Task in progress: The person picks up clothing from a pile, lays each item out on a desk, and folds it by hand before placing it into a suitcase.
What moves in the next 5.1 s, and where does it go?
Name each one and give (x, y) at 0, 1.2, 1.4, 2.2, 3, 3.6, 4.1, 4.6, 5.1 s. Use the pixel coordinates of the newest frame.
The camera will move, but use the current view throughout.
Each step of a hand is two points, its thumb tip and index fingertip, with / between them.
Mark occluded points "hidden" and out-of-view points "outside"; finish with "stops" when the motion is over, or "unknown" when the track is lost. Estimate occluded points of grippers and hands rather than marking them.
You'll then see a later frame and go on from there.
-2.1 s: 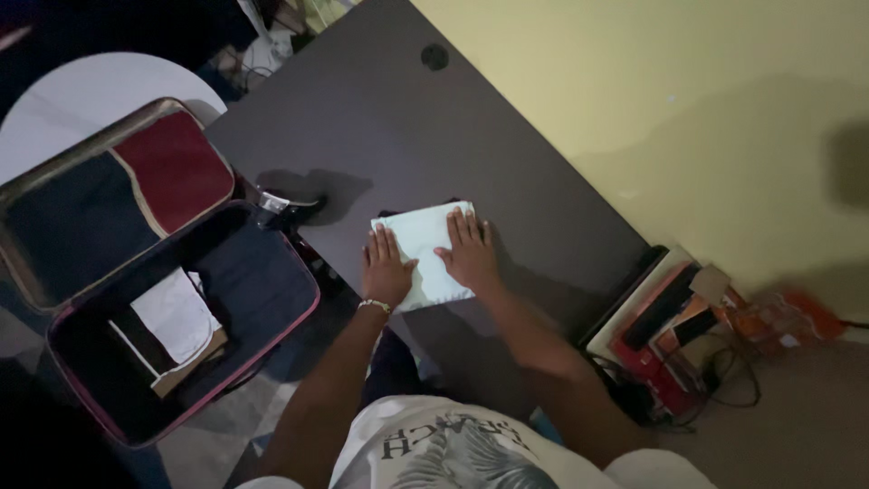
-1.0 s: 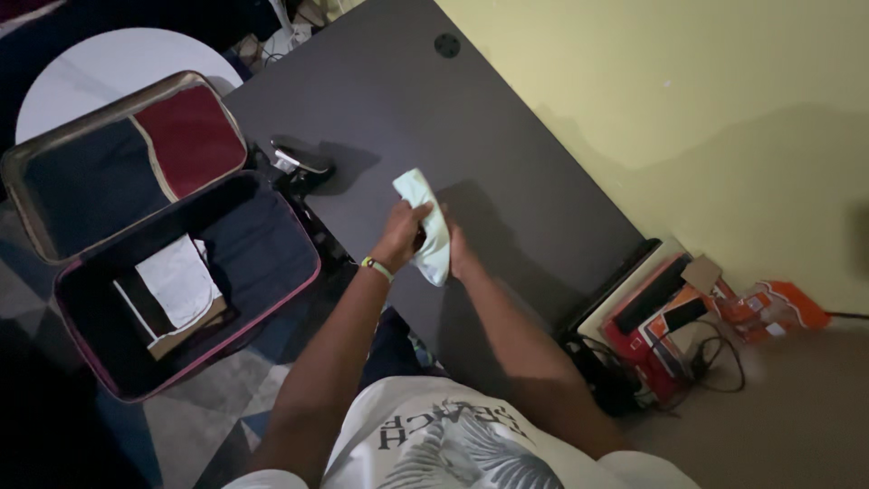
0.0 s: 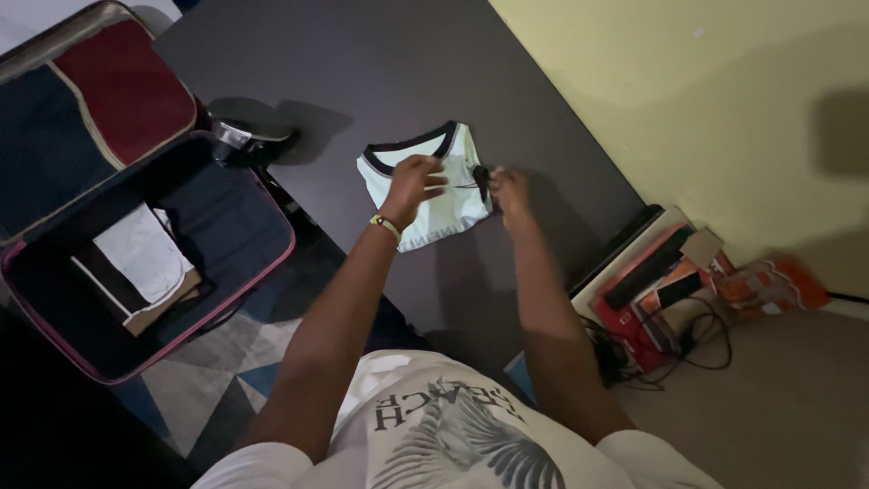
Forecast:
mint green T-shirt with dark collar: (429, 187) (424, 195) (426, 198) (422, 193) (429, 188) (422, 207) (399, 269) (335, 292) (208, 314)
left hand: (433, 161)/(438, 164) (383, 202)/(370, 200) (389, 214)/(375, 204) (410, 193)/(401, 159) (397, 196)/(374, 175) (388, 227)/(390, 220) (356, 300)/(363, 268) (272, 314)/(295, 301) (142, 353)/(158, 323)
right hand: (498, 168)/(491, 176) (479, 211)/(480, 213) (483, 215)/(486, 217) (408, 191)/(414, 163) (466, 187)/(497, 170) (460, 217)/(459, 212) (448, 271)/(433, 255) (377, 285)/(357, 267) (243, 319)/(222, 284)

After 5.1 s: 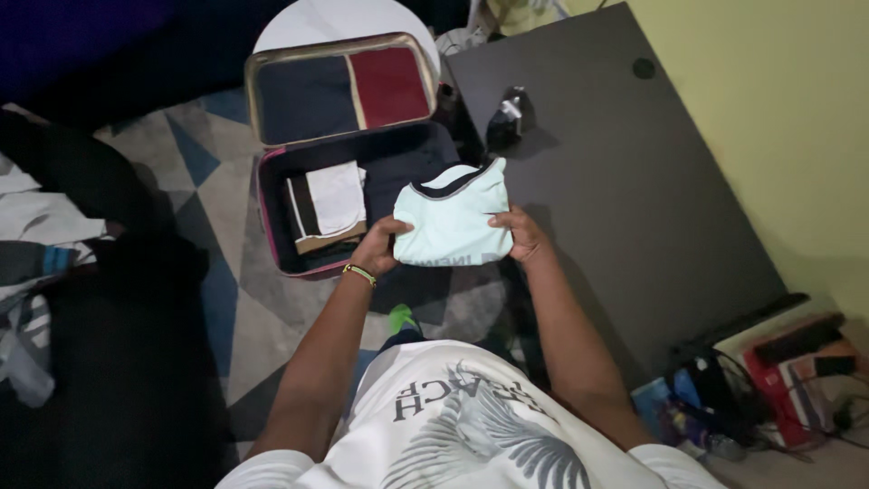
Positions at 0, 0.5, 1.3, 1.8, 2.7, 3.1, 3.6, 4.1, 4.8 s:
mint green T-shirt with dark collar: (452, 219) (405, 204) (402, 179) stops
left hand: (409, 222)/(421, 209) (370, 205)/(364, 182) (383, 175)/(375, 161) (389, 195)/(368, 175) (394, 186)/(387, 157) (400, 210)/(400, 200) (387, 207)/(387, 205) (293, 197)/(294, 197) outside
right hand: (492, 223)/(478, 198) (443, 199)/(437, 183) (430, 170)/(430, 157) (439, 190)/(446, 181) (428, 170)/(425, 143) (428, 200)/(428, 194) (425, 202)/(427, 198) (333, 199)/(332, 190) (65, 285)/(59, 274)

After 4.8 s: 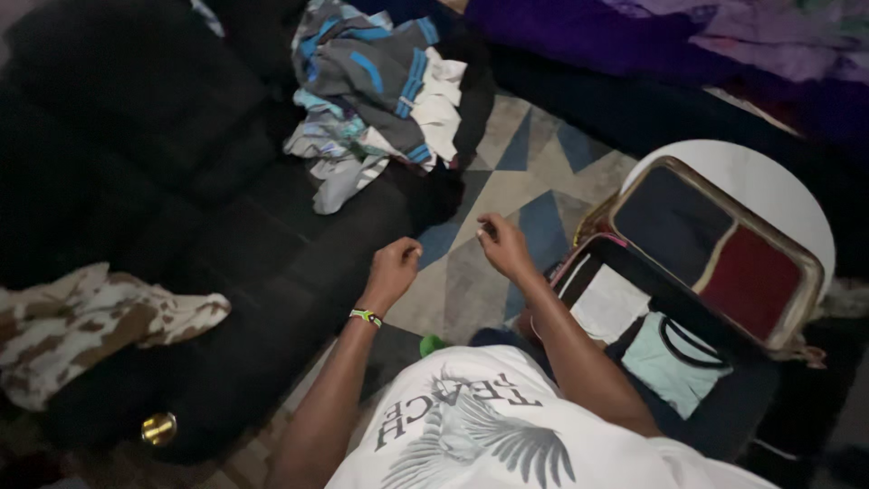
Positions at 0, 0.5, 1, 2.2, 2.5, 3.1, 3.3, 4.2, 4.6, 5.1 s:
gray hoodie with blue trim and lettering: (373, 79) (373, 79) (373, 79) (364, 65) (356, 34) (424, 38) (443, 52) (530, 61) (537, 111) (565, 221)
left hand: (420, 251)/(420, 247) (363, 192)/(365, 193) (354, 101)/(351, 99) (346, 62)/(348, 68) (346, 10)/(352, 21) (372, 24)/(407, 31) (389, 18)/(427, 25) (504, 36)/(524, 71) (540, 38)/(558, 74) (540, 154)/(579, 178)
right hand: (480, 231)/(482, 219) (430, 166)/(432, 151) (439, 85)/(447, 66) (377, 80)/(378, 72) (392, 35)/(381, 48) outside (427, 27)/(427, 44) (543, 3)/outside (563, 96)/(563, 99) (599, 235)/(605, 230)

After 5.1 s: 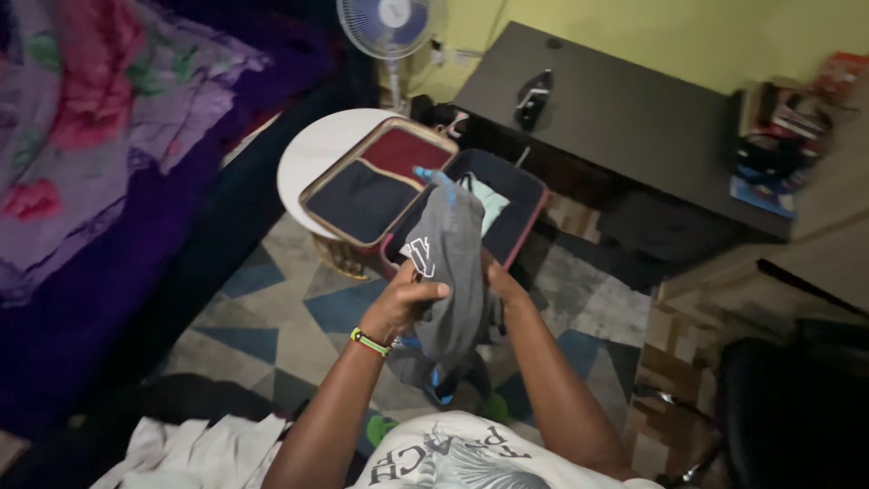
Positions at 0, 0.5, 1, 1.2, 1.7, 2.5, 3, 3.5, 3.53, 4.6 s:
gray hoodie with blue trim and lettering: (451, 272) (613, 250) (704, 228) (709, 194) (745, 101) (721, 36) (678, 54) (647, 45) (645, 43) (594, 84)
left hand: (440, 288)/(452, 255) (609, 238)/(620, 200) (715, 241)/(702, 208) (710, 222)/(704, 201) (745, 107)/(739, 99) outside (681, 21)/(666, 25) (633, 23)/(623, 28) (629, 24)/(619, 27) (590, 89)/(575, 83)
right hand: (471, 243)/(453, 240) (612, 272)/(590, 252) (744, 210)/(706, 197) (737, 177)/(700, 177) (760, 93)/(752, 93) (728, 97)/(734, 85) (709, 62)/(717, 46) (683, 33)/(687, 23) (680, 30)/(684, 20) (634, 106)/(639, 109)

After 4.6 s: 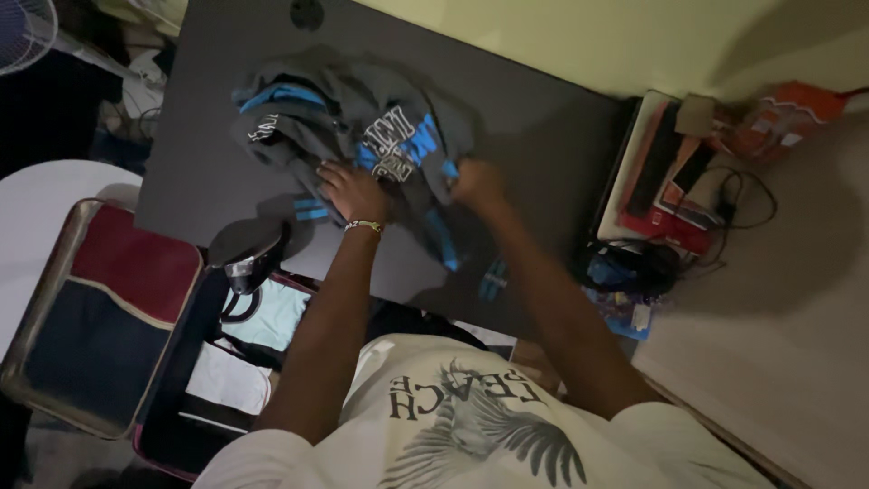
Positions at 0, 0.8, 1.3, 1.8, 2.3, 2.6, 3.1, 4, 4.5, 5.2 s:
gray hoodie with blue trim and lettering: (377, 147) (373, 146) (367, 153) (363, 153) (359, 147) (362, 132) (364, 142) (372, 142) (372, 151) (410, 142)
left hand: (366, 170)/(340, 157) (402, 152)/(390, 129) (387, 120)/(376, 119) (355, 136)/(344, 141) (365, 136)/(370, 147) (328, 126)/(340, 134) (296, 75)/(314, 82) (394, 134)/(390, 107) (445, 156)/(423, 153) (426, 171)/(398, 157)
right hand: (452, 175)/(464, 171) (479, 97)/(483, 100) (411, 153)/(414, 151) (433, 141)/(440, 128) (387, 96)/(390, 102) (392, 63)/(398, 75) (407, 84)/(416, 91) (459, 174)/(457, 170) (455, 177)/(458, 173) (611, 93)/(626, 99)

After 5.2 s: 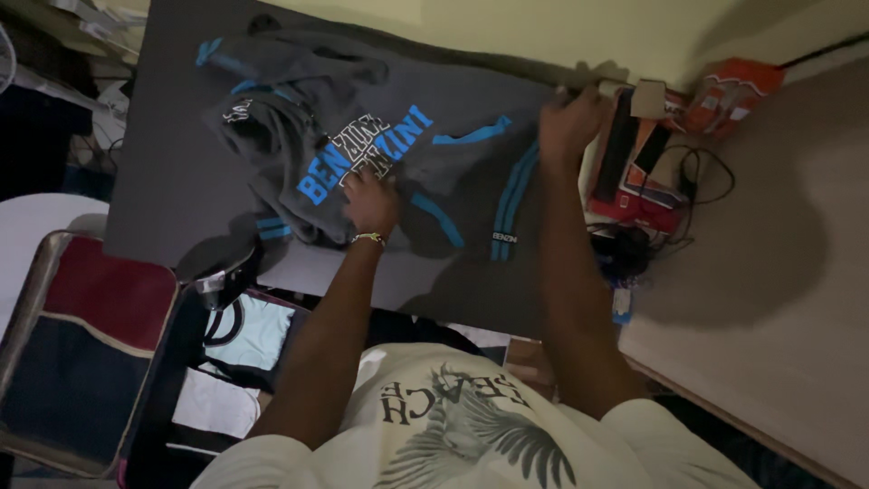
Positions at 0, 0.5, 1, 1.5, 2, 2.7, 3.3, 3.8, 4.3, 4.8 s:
gray hoodie with blue trim and lettering: (377, 149) (370, 157) (379, 165) (387, 171) (370, 154) (366, 156) (366, 156) (366, 156) (367, 151) (373, 152)
left hand: (395, 176)/(366, 164) (381, 222)/(367, 200) (371, 237)/(346, 214) (401, 167)/(398, 142) (336, 110)/(299, 89) (390, 157)/(381, 129) (414, 223)/(400, 193) (356, 256)/(347, 250) (304, 249)/(304, 248) (302, 220)/(304, 219)
right hand: (564, 85)/(580, 89) (420, 232)/(420, 203) (456, 255)/(469, 239) (439, 169)/(453, 152) (425, 116)/(441, 89) (436, 165)/(449, 139) (451, 221)/(468, 195) (428, 236)/(440, 207) (338, 274)/(316, 246) (355, 242)/(347, 222)

